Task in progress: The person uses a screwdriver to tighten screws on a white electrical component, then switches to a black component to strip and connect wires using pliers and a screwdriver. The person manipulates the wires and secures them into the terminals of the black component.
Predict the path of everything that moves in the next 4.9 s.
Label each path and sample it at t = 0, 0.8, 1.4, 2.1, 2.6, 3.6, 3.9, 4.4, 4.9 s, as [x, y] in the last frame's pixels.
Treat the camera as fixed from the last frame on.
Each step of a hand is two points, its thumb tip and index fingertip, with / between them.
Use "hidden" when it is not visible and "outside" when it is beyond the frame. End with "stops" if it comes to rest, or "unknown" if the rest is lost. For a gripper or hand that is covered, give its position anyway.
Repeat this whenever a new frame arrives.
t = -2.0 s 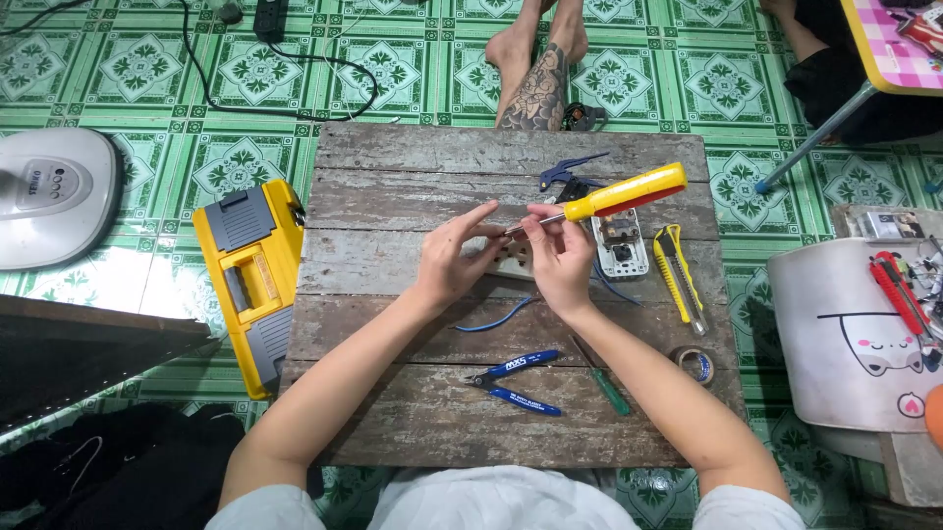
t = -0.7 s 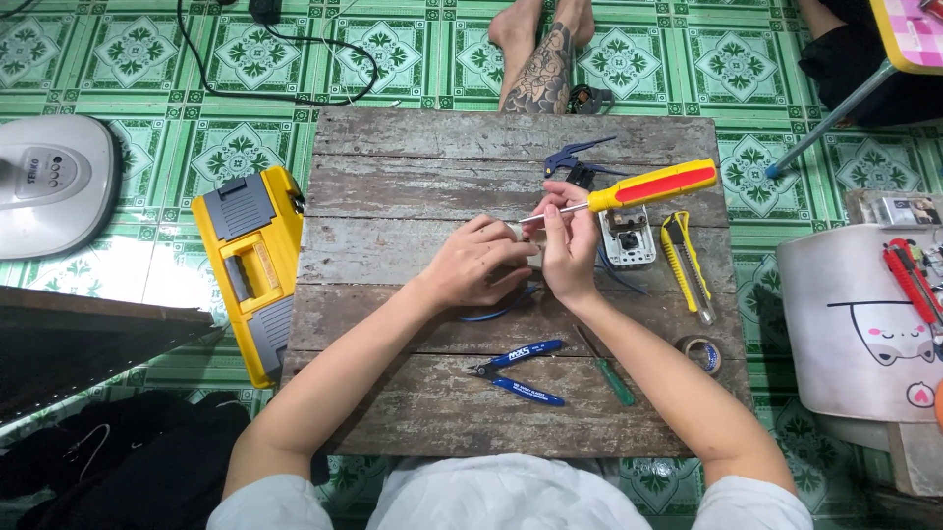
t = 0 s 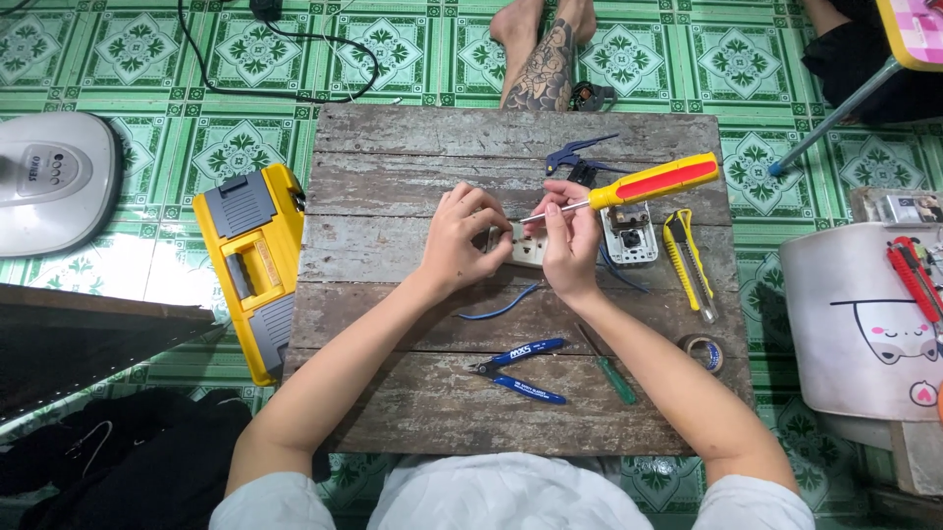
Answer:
left hand: [507, 231]/[504, 232] [506, 226]/[510, 227] [500, 215]/[501, 208] [506, 216]/[506, 209] [506, 215]/[508, 210] stops
right hand: [552, 203]/[546, 186] [554, 205]/[549, 187] [546, 204]/[541, 192] [541, 202]/[536, 192] [537, 204]/[532, 194] [538, 204]/[535, 194] [537, 205]/[534, 195] [531, 209]/[531, 193] [534, 203]/[527, 199]

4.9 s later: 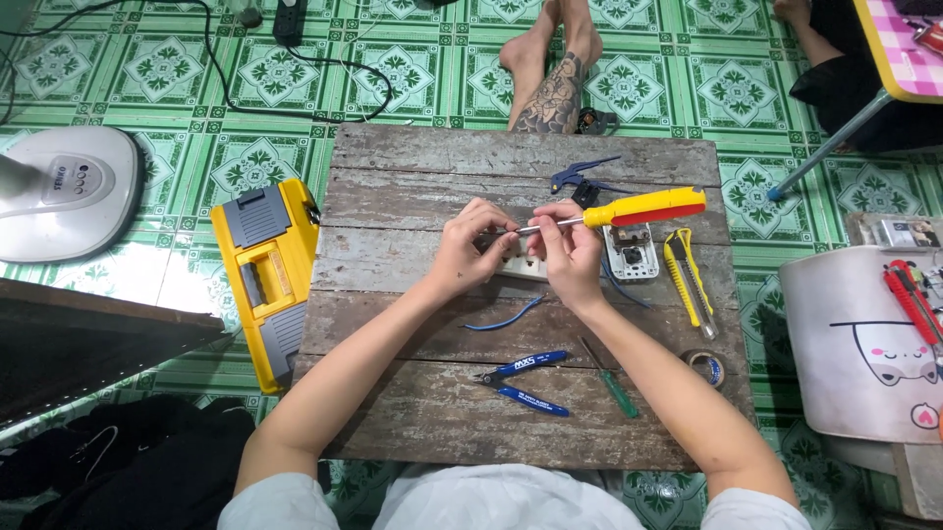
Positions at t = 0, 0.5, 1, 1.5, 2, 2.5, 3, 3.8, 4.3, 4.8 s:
yellow and red screwdriver: [634, 211] [630, 213] [629, 222] [631, 263] [632, 271] [632, 274] [622, 281] stops
left hand: [517, 233]/[514, 232] [515, 235]/[514, 230] [517, 237]/[514, 235] [521, 241]/[519, 237] [522, 248]/[523, 225] [524, 243]/[520, 241] [514, 235]/[511, 234] [502, 215]/[507, 237] [514, 229]/[517, 230] [505, 214]/[511, 220]
right hand: [541, 218]/[534, 214] [539, 216]/[532, 210] [536, 223]/[533, 203] [540, 241]/[542, 203] [542, 245]/[547, 207] [546, 239]/[547, 209] [537, 225]/[547, 203] [525, 233]/[549, 206] stops

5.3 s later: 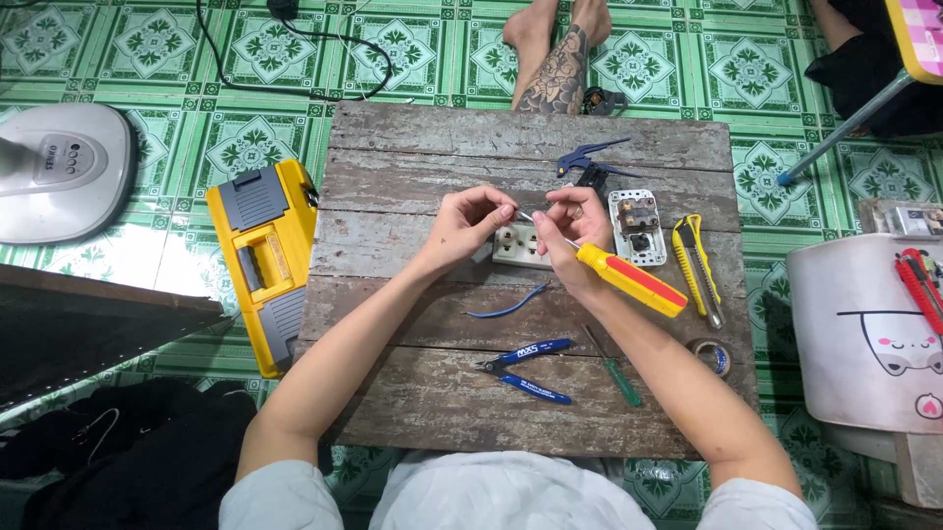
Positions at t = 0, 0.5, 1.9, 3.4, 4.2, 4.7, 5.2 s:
yellow and red screwdriver: [622, 275] [627, 253] [548, 178] [611, 174] [669, 250] [647, 283] [617, 294]
white three-outlet socket cover: [520, 244] [520, 244] [525, 244] [479, 180] [480, 192] stops
left hand: [512, 208]/[516, 209] [509, 205]/[512, 196] [542, 266]/[531, 221] [490, 203]/[465, 164] [542, 258]/[541, 231] [533, 264]/[542, 237] [532, 266]/[542, 239]
right hand: [536, 215]/[550, 198] [545, 227]/[542, 194] [543, 202]/[550, 201] [593, 195]/[595, 186] [636, 256]/[643, 224] [616, 288]/[624, 245] [577, 289]/[594, 251]

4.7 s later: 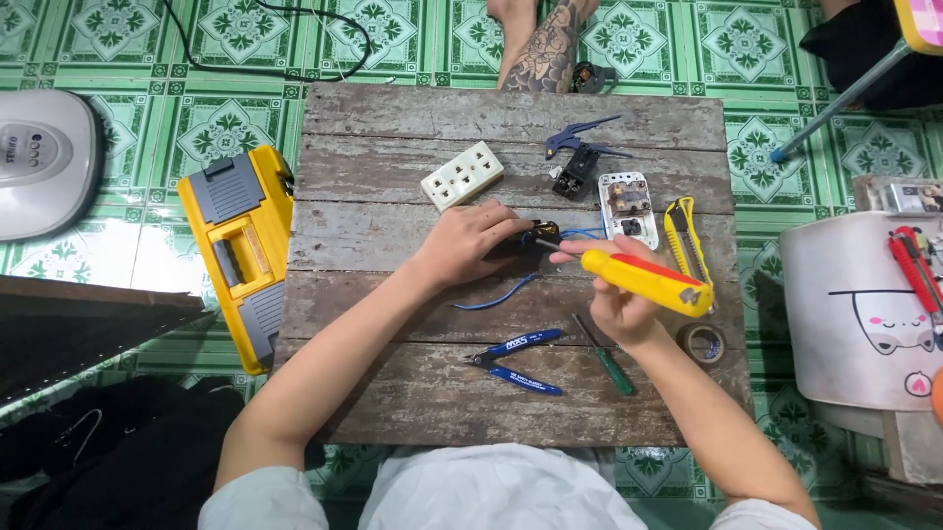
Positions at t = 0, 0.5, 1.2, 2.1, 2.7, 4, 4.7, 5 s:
yellow and red screwdriver: [634, 277] [602, 288] [602, 276] [579, 256] [633, 210] [578, 238] [566, 241] [580, 228]
right hand: [602, 283]/[610, 237] [561, 282]/[579, 243] [550, 250]/[550, 231] [543, 244]/[532, 233] [572, 220]/[560, 217] [528, 231]/[543, 229] stops

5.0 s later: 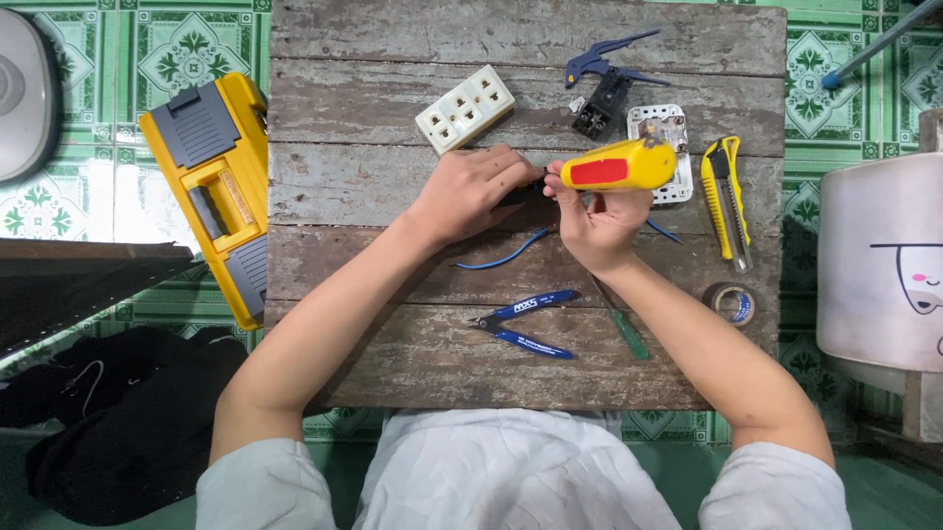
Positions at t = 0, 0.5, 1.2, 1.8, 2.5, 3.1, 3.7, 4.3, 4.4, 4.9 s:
yellow and red screwdriver: [609, 169] [603, 178] [579, 191] [606, 145] [617, 144] [607, 145] [595, 151] [588, 163] [590, 155] [602, 162]
right hand: [547, 178]/[557, 173] [541, 178]/[566, 170] [540, 178]/[558, 167] [549, 166]/[553, 167] [551, 164]/[549, 151] [547, 166]/[543, 152] [542, 170]/[543, 159] [540, 171]/[548, 164] [536, 170]/[538, 164] [543, 171]/[550, 158]

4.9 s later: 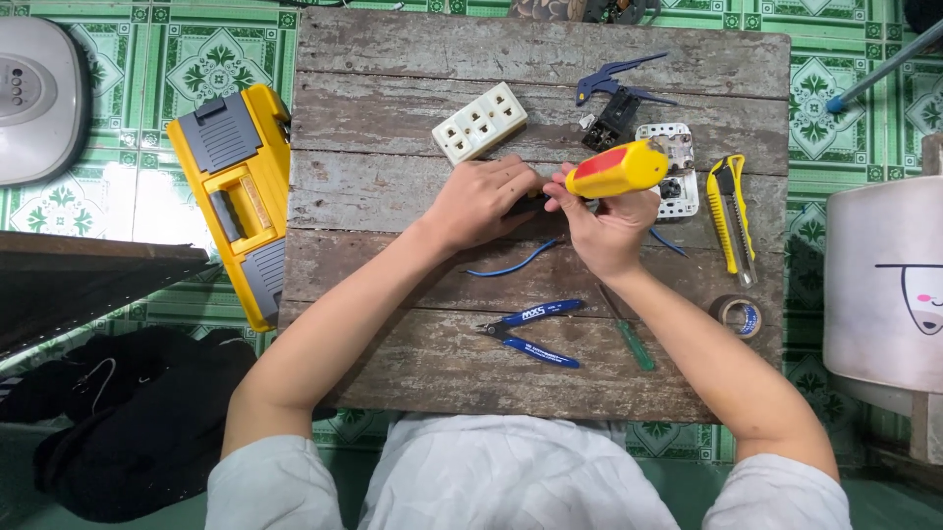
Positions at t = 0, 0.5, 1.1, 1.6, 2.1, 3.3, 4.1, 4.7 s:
yellow and red screwdriver: [609, 174] [630, 179] [641, 166] [601, 164] [599, 183] [597, 186] [634, 142] [635, 143]

